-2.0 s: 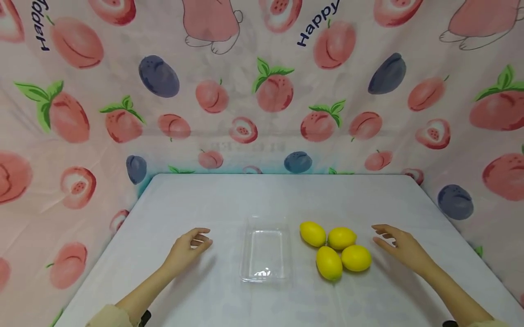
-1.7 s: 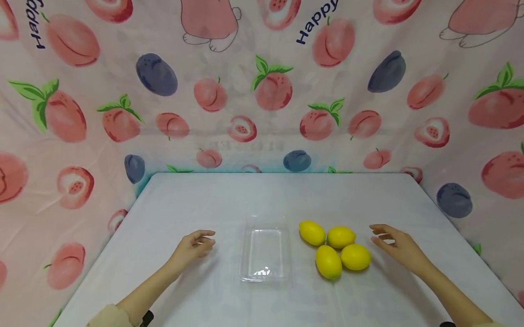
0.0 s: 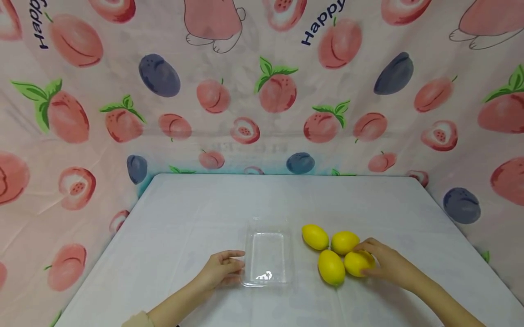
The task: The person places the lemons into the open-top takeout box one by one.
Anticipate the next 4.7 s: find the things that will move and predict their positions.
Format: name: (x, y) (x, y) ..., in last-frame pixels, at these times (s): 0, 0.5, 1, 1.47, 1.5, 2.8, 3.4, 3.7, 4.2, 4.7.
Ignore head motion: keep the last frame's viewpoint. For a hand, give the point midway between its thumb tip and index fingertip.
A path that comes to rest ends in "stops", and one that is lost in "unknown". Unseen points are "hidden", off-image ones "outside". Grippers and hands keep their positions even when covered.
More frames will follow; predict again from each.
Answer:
yellow lemon: (359, 263) (359, 267) (358, 268) (362, 259) (362, 260) (327, 228) (299, 216) (285, 220) (272, 226) (266, 234)
right hand: (356, 263) (357, 268) (356, 269) (359, 261) (360, 260) (324, 221) (299, 210) (284, 214) (274, 219) (268, 229)

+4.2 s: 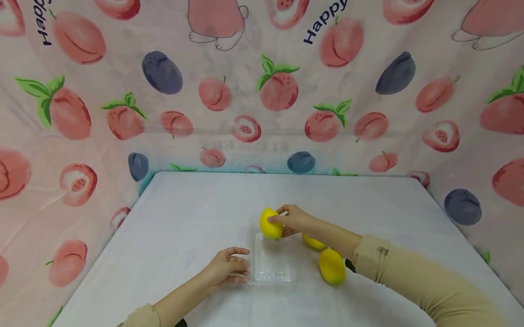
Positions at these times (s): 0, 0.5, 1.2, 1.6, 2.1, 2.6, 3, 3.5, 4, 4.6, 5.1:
yellow lemon: (272, 224) (266, 233) (265, 236) stops
right hand: (274, 217) (269, 228) (268, 232) (269, 230) (271, 228) (277, 222) (290, 221) (312, 228) (332, 235) (333, 257) (324, 266)

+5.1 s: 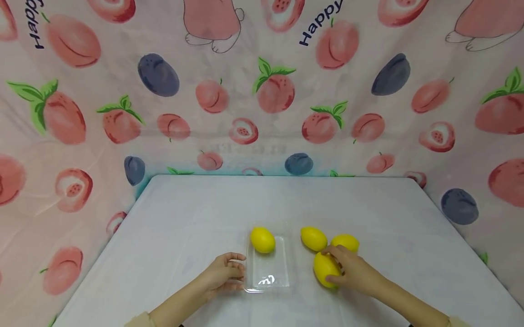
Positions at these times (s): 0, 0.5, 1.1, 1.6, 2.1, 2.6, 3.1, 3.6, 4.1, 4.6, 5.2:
yellow lemon: (327, 270) (325, 269) (317, 248) (295, 237) (285, 231) (281, 232) (280, 237) stops
right hand: (323, 268) (320, 264) (315, 241) (293, 233) (282, 226) (277, 229) (277, 235) (274, 237) (278, 231) (301, 223) (336, 229)

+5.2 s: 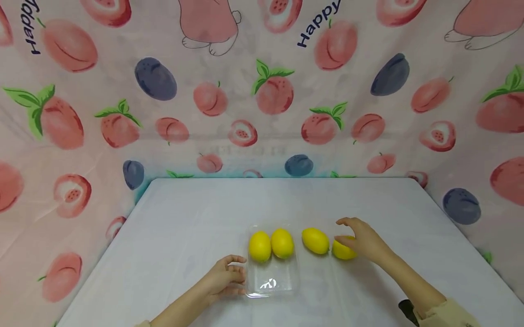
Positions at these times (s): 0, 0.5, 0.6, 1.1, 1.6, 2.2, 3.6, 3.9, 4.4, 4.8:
yellow lemon: (346, 249) (346, 249) (346, 249) (344, 249) (344, 250) (346, 249) (309, 255) (296, 256) (282, 259) (274, 261)
right hand: (337, 231) (349, 241) (350, 243) (343, 244) (343, 248) (345, 248) (306, 249) (293, 248) (278, 251) (271, 254)

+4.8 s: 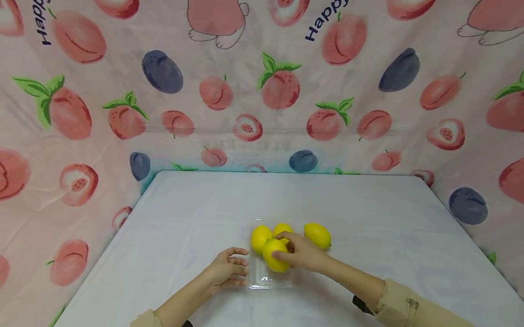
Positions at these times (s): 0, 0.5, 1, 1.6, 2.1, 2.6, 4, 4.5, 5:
yellow lemon: (277, 255) (269, 263) (265, 267) stops
right hand: (273, 248) (267, 256) (266, 264) (267, 265) (270, 260) (278, 251) (316, 222) (311, 232) (312, 229)

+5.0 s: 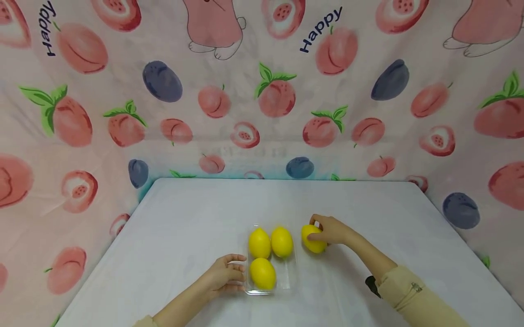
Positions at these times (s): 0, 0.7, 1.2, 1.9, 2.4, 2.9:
yellow lemon: (314, 239) (308, 238) (292, 258) (286, 268) (285, 271) (283, 272)
right hand: (309, 234) (302, 231) (286, 249) (279, 260) (278, 262) (276, 263)

